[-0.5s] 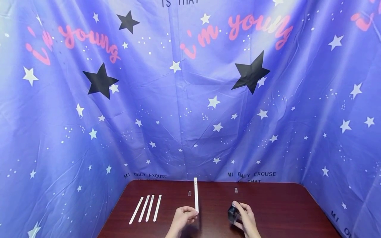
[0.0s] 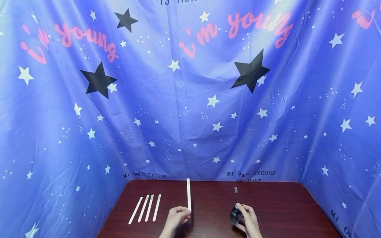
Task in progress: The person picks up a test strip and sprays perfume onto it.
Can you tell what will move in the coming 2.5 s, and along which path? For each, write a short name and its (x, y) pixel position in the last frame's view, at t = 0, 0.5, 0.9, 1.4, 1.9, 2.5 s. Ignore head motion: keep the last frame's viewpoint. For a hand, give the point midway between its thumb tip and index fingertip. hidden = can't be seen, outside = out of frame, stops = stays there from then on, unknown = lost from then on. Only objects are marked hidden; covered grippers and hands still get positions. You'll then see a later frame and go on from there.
white paper test strip: (189, 195) (179, 197) (172, 200) (169, 204) (167, 204) hidden
left hand: (193, 213) (184, 213) (175, 214) (171, 216) (169, 216) unknown

